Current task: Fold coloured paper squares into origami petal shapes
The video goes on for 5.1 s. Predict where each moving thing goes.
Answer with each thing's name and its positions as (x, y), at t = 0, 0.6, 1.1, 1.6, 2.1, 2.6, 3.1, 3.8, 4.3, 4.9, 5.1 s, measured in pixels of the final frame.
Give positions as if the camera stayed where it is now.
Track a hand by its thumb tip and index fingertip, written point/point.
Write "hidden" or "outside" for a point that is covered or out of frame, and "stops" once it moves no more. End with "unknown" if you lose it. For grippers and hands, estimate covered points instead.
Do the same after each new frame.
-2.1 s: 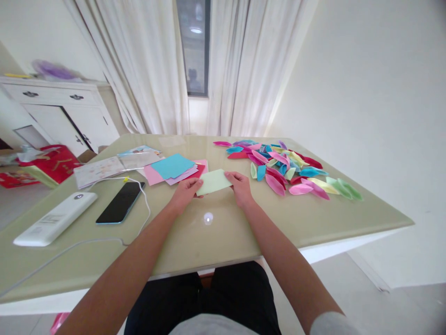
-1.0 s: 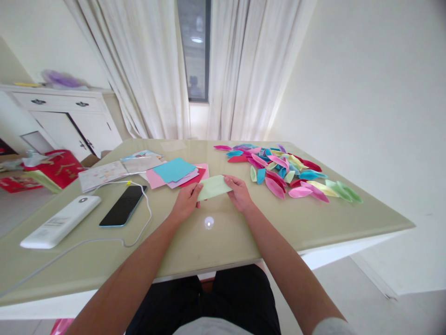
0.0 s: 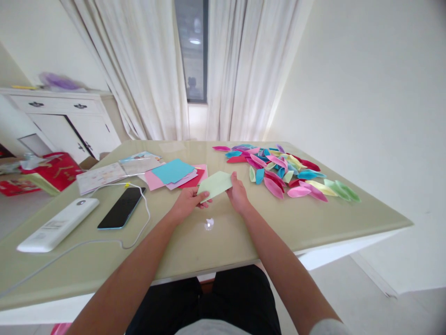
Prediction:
light green folded paper: (215, 185) (211, 181) (216, 184) (218, 186) (217, 192) (221, 234) (222, 236) (221, 240) (220, 240) stops
left hand: (212, 193)/(210, 196) (201, 183)/(200, 181) (205, 189)/(204, 181) (207, 190)/(207, 187) (209, 196)/(206, 197) (214, 244)/(214, 244) (214, 244)/(214, 244) (217, 248)/(213, 247) (214, 249)/(213, 247) (207, 255)/(213, 254) (203, 263)/(211, 257)
right hand: (232, 172)/(220, 179) (225, 175)/(224, 185) (225, 176)/(226, 182) (223, 177)/(222, 178) (220, 185)/(225, 174) (219, 268)/(213, 263) (218, 269)/(212, 262) (222, 270)/(215, 264) (227, 271)/(215, 261) (228, 271)/(217, 265) (224, 275)/(214, 267)

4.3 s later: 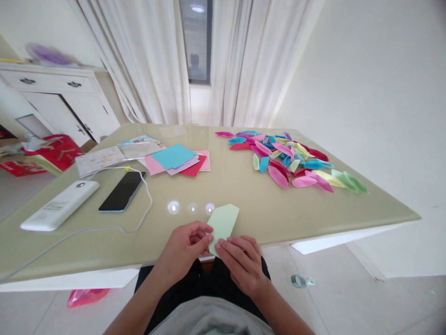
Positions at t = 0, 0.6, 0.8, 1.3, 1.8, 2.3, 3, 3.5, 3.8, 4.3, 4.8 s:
left hand: (216, 235)/(214, 232) (208, 240)/(214, 239) (204, 248)/(212, 242) (200, 255)/(212, 243) (202, 254)/(211, 244) (202, 255)/(209, 248) (196, 261)/(207, 253) (198, 257)/(209, 250) (199, 257)/(207, 252) (202, 250)/(210, 246) (204, 243)/(206, 243)
right hand: (227, 256)/(216, 247) (229, 255)/(218, 250) (224, 259)/(215, 252) (223, 256)/(214, 256) (217, 249)/(216, 249) (215, 240)/(218, 243) stops

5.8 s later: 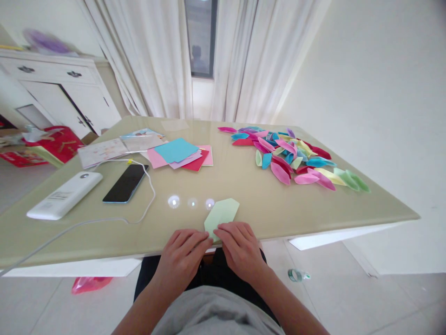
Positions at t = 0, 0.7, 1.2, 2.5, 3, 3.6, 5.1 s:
light green folded paper: (220, 219) (223, 220) (222, 220) (223, 220) (224, 228) (221, 240) (226, 238)
left hand: (204, 244)/(212, 241) (204, 245)/(213, 239) (204, 245)/(213, 240) (205, 246)/(213, 243) (202, 255)/(203, 255) (207, 274)/(209, 273) (208, 273)/(214, 269)
right hand: (223, 238)/(213, 233) (221, 250)/(213, 233) (218, 248)/(213, 234) (225, 240)/(225, 240) (225, 253)/(223, 254) (226, 272)/(223, 269) (221, 274)/(223, 272)

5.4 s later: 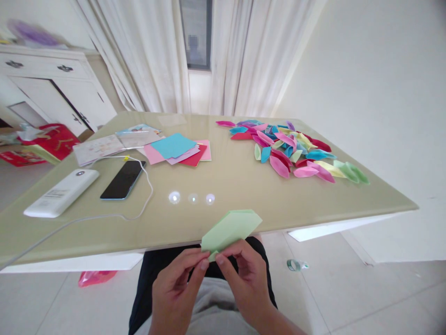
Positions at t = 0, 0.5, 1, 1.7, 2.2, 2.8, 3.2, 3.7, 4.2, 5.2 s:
light green folded paper: (229, 232) (230, 233) (229, 235) (221, 233) (221, 232) (218, 231) (220, 235) (216, 234) (210, 232) (218, 232)
left hand: (206, 263)/(209, 256) (209, 258)/(201, 248) (208, 257)/(206, 249) (208, 255)/(207, 249) (207, 256)/(202, 250) (207, 255)/(202, 250) (207, 257)/(201, 252) (205, 257)/(198, 254) (204, 256)/(198, 255) (211, 261)/(210, 262)
right hand: (218, 256)/(219, 262) (221, 257)/(220, 258) (221, 255)/(219, 260) (221, 266)/(221, 260) (221, 264)/(219, 265) (222, 253)/(232, 251) (222, 250)/(230, 241) (218, 257)/(218, 248) (221, 254)/(213, 261) (217, 254)/(219, 274)

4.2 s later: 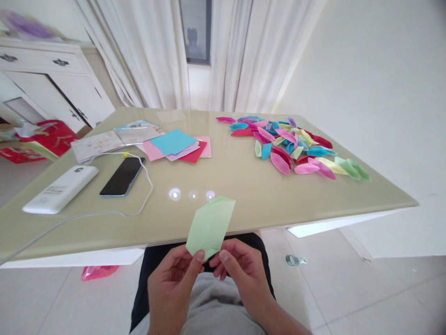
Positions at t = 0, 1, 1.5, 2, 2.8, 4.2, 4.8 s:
light green folded paper: (210, 228) (218, 228) (203, 265) (216, 269) (214, 281) (212, 280) (209, 287)
left hand: (204, 252)/(198, 250) (211, 256)/(210, 258) (194, 240)/(197, 232) (207, 247)/(209, 246) (204, 244)/(210, 240) (201, 240)/(207, 240) (209, 248)/(212, 247)
right hand: (221, 250)/(213, 257) (217, 250)/(219, 269) (215, 266)/(223, 282) (217, 247)/(217, 250) (223, 261)/(212, 255) (221, 252)/(219, 259) (215, 254)/(216, 262)

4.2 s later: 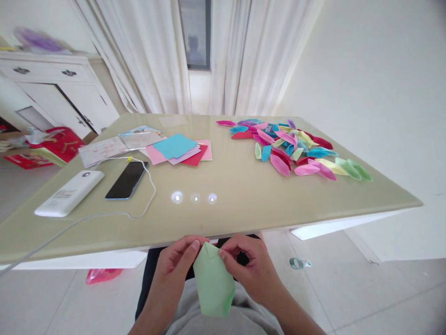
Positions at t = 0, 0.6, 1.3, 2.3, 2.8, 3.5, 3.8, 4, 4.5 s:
light green folded paper: (213, 280) (210, 287) (210, 284) (210, 290) (216, 244) (218, 238) (218, 185) (219, 155) (220, 159)
left hand: (203, 241)/(208, 241) (211, 248)/(213, 248) (214, 252)/(214, 247) (213, 251)/(213, 252) (202, 259)/(199, 230) (204, 255)/(201, 226) (197, 195)/(201, 178) (201, 160)/(210, 150) (204, 161)/(208, 152)
right hand: (222, 253)/(220, 260) (217, 255)/(218, 262) (218, 256)/(219, 267) (219, 257)/(223, 270) (236, 230)/(234, 237) (240, 229)/(240, 216) (238, 183)/(236, 175) (233, 157)/(232, 152) (234, 161)/(230, 154)

